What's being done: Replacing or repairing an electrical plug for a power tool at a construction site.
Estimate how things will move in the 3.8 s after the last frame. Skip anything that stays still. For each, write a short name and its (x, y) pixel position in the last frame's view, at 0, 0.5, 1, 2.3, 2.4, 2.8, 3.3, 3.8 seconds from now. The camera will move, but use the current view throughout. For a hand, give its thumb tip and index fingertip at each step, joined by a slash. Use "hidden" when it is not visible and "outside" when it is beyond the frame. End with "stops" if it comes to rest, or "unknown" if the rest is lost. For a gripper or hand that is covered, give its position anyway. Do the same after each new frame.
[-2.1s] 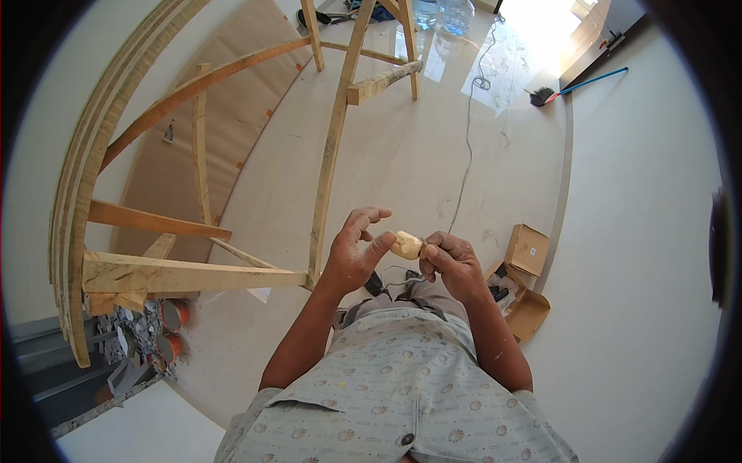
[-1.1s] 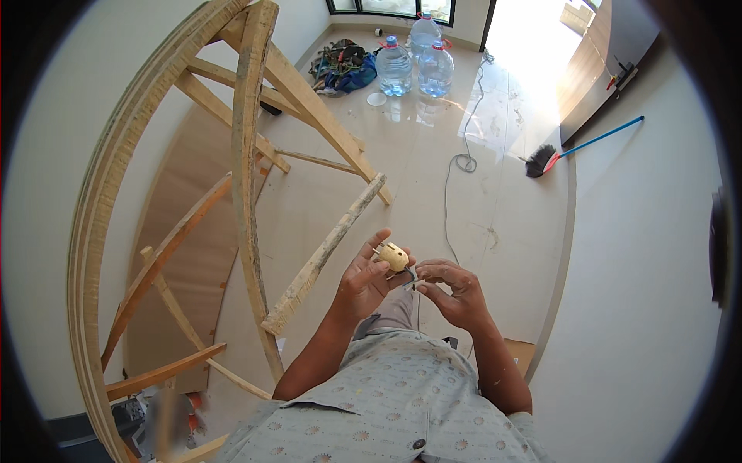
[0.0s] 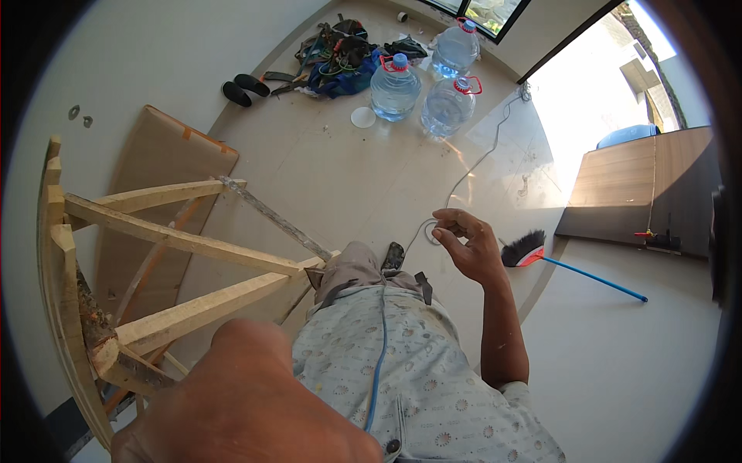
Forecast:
cream electrical plug with cord: (93, 372) outside (214, 18) (308, 83) (319, 79) hidden hidden hidden
black cloth pouch: hidden hidden (344, 3) (357, 53) (359, 52) (358, 50) (351, 52) (333, 53)
right hand: (436, 232)/(436, 217) (368, 105)/(367, 101) (327, 68)/(327, 70) (366, 66)/(376, 56) (366, 68)/(376, 58) (361, 68)/(370, 63) (347, 71)/(365, 62) (328, 67)/(341, 62)

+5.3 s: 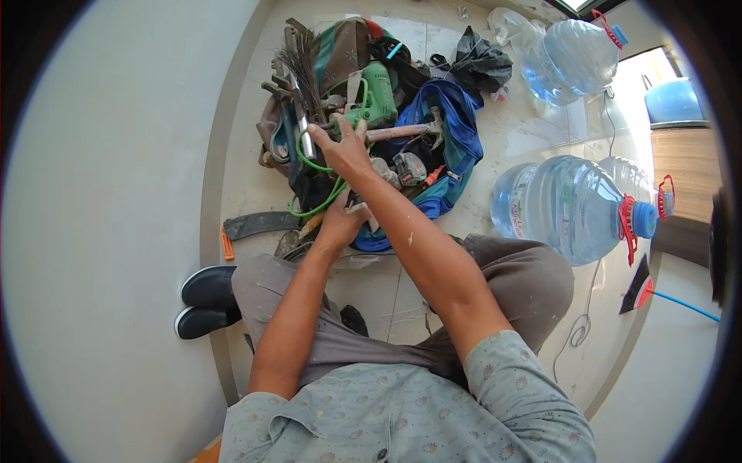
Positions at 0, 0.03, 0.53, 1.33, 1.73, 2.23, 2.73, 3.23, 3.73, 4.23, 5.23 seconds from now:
green electric drill: (378, 98) (378, 98) (366, 97) (347, 106) (360, 104) stops
worn tape measure: (409, 169) (409, 169) (409, 169) (409, 169) (409, 169) (409, 169) (421, 168) (421, 168) (446, 132) (432, 157) (439, 134)
crusty black pipe valve fitting: (386, 176) (386, 176) (386, 176) (386, 176) (386, 176) (386, 176) (386, 176) (386, 176) (376, 178) (352, 208) (300, 120)
orange and black utility knife: hidden hidden hidden hidden hidden hidden hidden hidden hidden (376, 204) (368, 169)
left hand: (372, 210)/(355, 189) (365, 207)/(350, 186) (334, 183)/(323, 176) (297, 171)/(298, 171) (294, 158)/(297, 161) (343, 178)/(339, 171) (342, 181)/(338, 173) (344, 187)/(339, 175) (392, 209)/(364, 192) (361, 202)/(357, 206) (300, 107)/(306, 111)
right hand: (308, 132)/(337, 115) (293, 141)/(320, 117) (371, 113)/(378, 119) (315, 132)/(365, 142) (424, 133)/(426, 133) (446, 170)/(453, 157) (425, 161)/(429, 137) (458, 131)/(455, 112) (443, 140)/(439, 124) (433, 148)/(436, 134) (361, 205)/(377, 173)

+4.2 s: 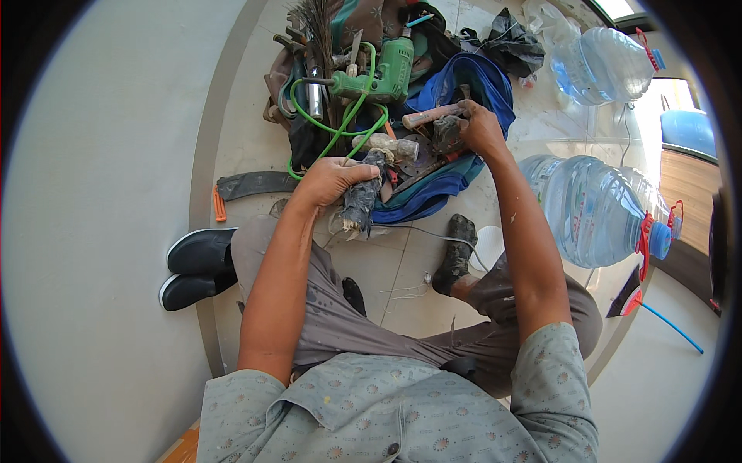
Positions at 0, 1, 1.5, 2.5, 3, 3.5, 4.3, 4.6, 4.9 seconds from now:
worn tape measure: (450, 133) (460, 110) stops
crusty black pipe valve fitting: (369, 179) (320, 76) (331, 49) (331, 49) hidden hidden hidden hidden hidden
orange and black utility knife: (391, 177) (385, 138) (371, 141) (337, 120) (334, 120) (330, 123) (328, 119) stops
red and black hand tool: hidden hidden hidden (376, 152) (441, 136) stops
tool with curved pale handle: hidden hidden hidden (382, 179) (382, 179) (379, 160) (398, 112) (404, 105) (406, 97)
left hand: (375, 173)/(369, 176) (317, 63)/(322, 68) (362, 157)/(349, 160) (342, 150)/(320, 131) (342, 149)/(320, 130) (342, 148)/(320, 129) (341, 136)/(319, 118) stops
right hand: (453, 125)/(457, 110) (370, 175)/(390, 143) (349, 163)/(361, 145) (376, 164)/(386, 151) (457, 143)/(465, 134) (386, 181)/(399, 174) (419, 103)/(429, 104) (422, 95)/(429, 95) (422, 85)/(429, 84)

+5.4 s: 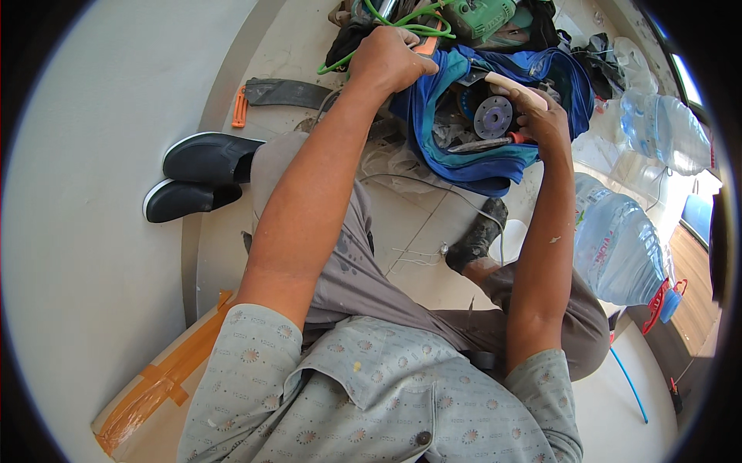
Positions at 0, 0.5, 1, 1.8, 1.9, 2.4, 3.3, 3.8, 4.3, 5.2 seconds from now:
cream electrical plug with cord: hidden hidden hidden hidden hidden hidden hidden (453, 91) (521, 145) (513, 143)
gold screwdriver bit: hidden hidden hidden hidden hidden hidden hidden (517, 129) (541, 163) (524, 163)
left hand: (437, 72)/(417, 44) (440, 73)/(419, 45) (440, 73)/(419, 43) (438, 76)/(417, 45) (437, 76)/(416, 45) (434, 76)/(412, 48) (438, 80)/(415, 50) (461, 71)/(467, 61) (513, 119)/(535, 129) (523, 145)/(523, 126)
right hand: (519, 92)/(526, 93) (457, 125)/(457, 123) (475, 105)/(475, 100) (464, 116)/(464, 116) (458, 119)/(459, 119) (451, 119)/(451, 111) (457, 123)/(454, 116) (524, 141)/(515, 125) (556, 180)/(553, 163) (526, 174)/(524, 173)

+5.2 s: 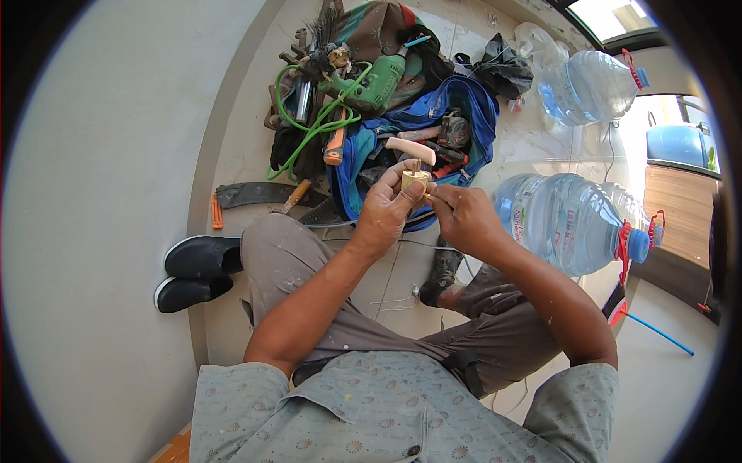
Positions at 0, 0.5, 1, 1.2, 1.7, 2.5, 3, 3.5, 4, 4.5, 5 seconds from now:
cream electrical plug with cord: (414, 184) (417, 193) (415, 196) (410, 202) (411, 194) (422, 197) (398, 173) (376, 163) (238, 157) (235, 167) (229, 185)
gold screwdriver bit: (429, 196) (429, 200) (429, 204) hidden hidden hidden (428, 190) (402, 182) (270, 144) (266, 152) (262, 171)
left hand: (418, 183)/(421, 166) (417, 184)/(426, 183) (420, 193)/(420, 182) (415, 198)/(420, 196) (420, 189)/(419, 181) (435, 205)/(426, 185) (411, 180)/(406, 161) (392, 169)/(384, 149) (255, 148)/(248, 142) (246, 158)/(240, 155) (235, 186)/(225, 178)
right hand: (433, 204)/(434, 203) (432, 208)/(436, 206) (420, 210)/(423, 215) (430, 226)/(427, 222) (432, 210)/(427, 218) (436, 210)/(440, 199) (434, 198)/(437, 208) (410, 189)/(419, 198) (342, 139)/(361, 135) (337, 94)/(342, 93) (368, 53)/(375, 56)

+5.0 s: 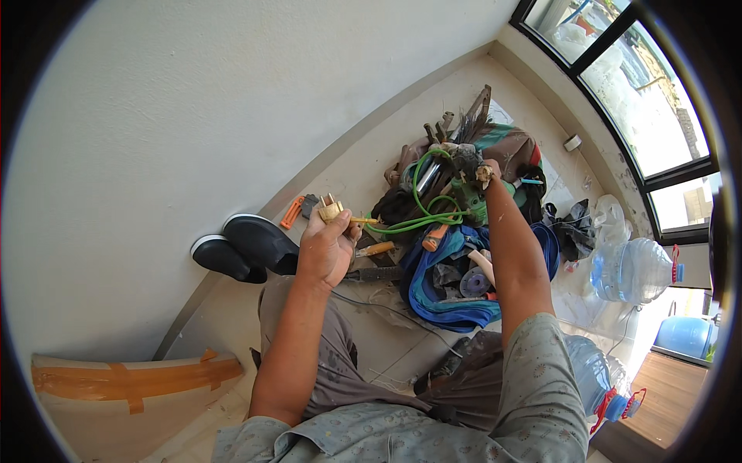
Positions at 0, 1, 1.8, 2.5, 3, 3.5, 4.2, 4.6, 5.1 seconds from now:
cream electrical plug with cord: (332, 212) (387, 204) (412, 234) (422, 263) (423, 269) (426, 274) (425, 277) (424, 274) (405, 242)
gold screwdriver bit: (365, 220) (409, 225) (419, 270) (422, 299) (422, 303) (423, 308) (422, 307) (425, 303) (415, 270)
long rusty pincers: hidden (463, 322) (435, 335) (437, 359) (430, 363) (432, 361) (434, 361) (446, 353) (479, 307)
left hand: (337, 216)/(330, 204) (395, 209)/(391, 192) (422, 247)/(424, 228) (428, 279)/(437, 258) (426, 287)/(438, 267) (427, 292)/(440, 270) (427, 292)/(435, 273) (426, 286)/(427, 265) (415, 251)/(409, 235)
right hand: (458, 165)/(462, 170) (453, 287)/(446, 269) (426, 318)/(413, 305) (427, 322)/(414, 336) (429, 314)/(411, 333) (406, 322)/(411, 327) (415, 313)/(414, 327) (416, 314)/(428, 313) (446, 291)/(448, 283)

